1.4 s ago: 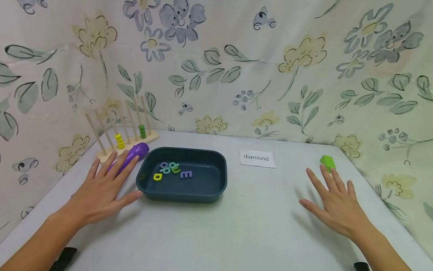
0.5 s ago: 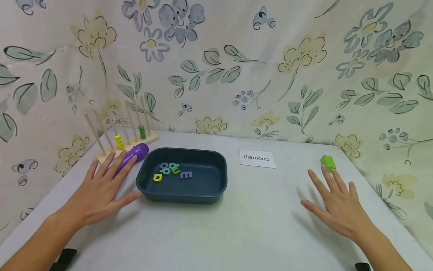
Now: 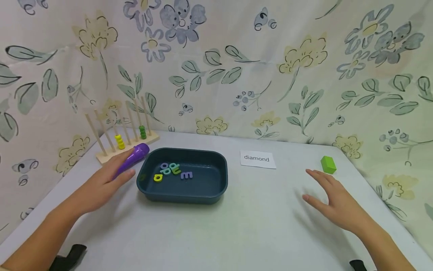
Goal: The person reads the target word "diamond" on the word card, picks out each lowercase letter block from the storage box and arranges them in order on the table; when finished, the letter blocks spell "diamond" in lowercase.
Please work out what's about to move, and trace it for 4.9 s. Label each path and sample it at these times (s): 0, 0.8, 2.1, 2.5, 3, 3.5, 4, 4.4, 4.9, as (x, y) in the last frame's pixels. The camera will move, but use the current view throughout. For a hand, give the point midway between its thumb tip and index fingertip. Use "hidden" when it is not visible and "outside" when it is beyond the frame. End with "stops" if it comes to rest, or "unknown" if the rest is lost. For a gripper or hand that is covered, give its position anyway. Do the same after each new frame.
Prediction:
left hand: (133, 161) (146, 157) (144, 161) stops
right hand: (306, 184) (282, 167) (235, 140) (218, 138) (197, 140) (183, 147) (176, 158) (172, 168) (171, 173)

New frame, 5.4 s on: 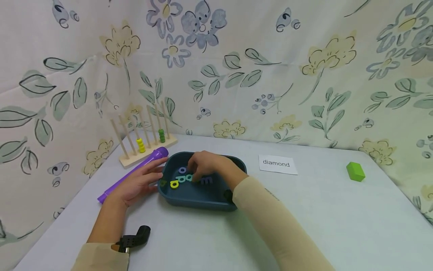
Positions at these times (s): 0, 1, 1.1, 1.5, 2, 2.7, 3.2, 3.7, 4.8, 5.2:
teal letter d block: (189, 178) (189, 179) (189, 179) (189, 177) (190, 170) (200, 159) (212, 156) (229, 156) (261, 164) (267, 169)
right hand: (189, 178) (188, 182) (189, 181) (189, 179) (191, 172) (200, 160) (212, 158) (229, 158) (261, 166) (267, 171)

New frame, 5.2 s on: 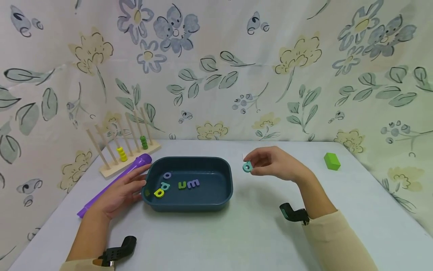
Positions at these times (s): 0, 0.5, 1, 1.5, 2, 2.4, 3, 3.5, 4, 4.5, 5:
teal letter d block: (248, 166) (253, 171) (252, 179) (251, 183) (251, 187) (251, 188) (251, 189) (251, 189) (251, 189) (251, 189) hidden
right hand: (248, 168) (254, 173) (253, 179) (252, 186) (252, 190) (252, 191) (252, 190) (252, 184) (243, 171) (224, 163) (202, 167)

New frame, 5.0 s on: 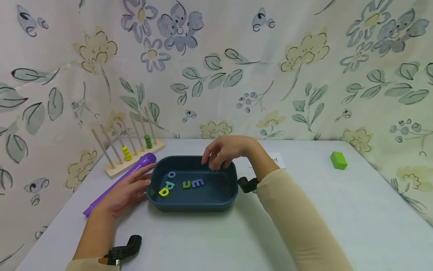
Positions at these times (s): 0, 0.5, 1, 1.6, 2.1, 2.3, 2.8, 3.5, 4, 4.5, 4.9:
right hand: (206, 166) (200, 177) (200, 184) (196, 193) (191, 201) (193, 202) (187, 203) (175, 201) (179, 204) (187, 204) (184, 202)

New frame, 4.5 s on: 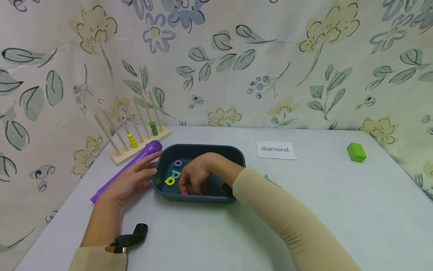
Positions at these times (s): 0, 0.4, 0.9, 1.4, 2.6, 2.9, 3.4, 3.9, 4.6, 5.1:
red letter i block: hidden hidden hidden (186, 173) (209, 160) (216, 157) (228, 148) (236, 151) (254, 154) (265, 158)
right hand: (192, 197) (189, 194) (185, 186) (187, 176) (209, 156) (214, 152) (226, 148) (235, 152) (254, 155) (264, 163)

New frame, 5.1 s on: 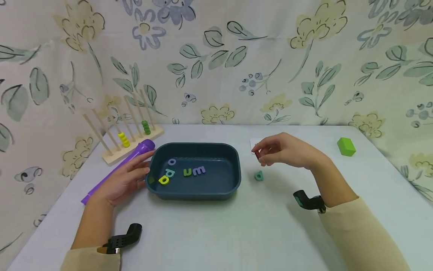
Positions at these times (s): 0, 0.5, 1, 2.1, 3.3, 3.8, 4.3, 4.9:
red letter i block: (258, 154) (268, 162) (269, 171) (267, 176) (267, 176) (267, 176) (267, 176) hidden
right hand: (258, 159) (268, 167) (269, 175) (267, 177) (265, 170) (254, 153) (236, 145) (218, 143)

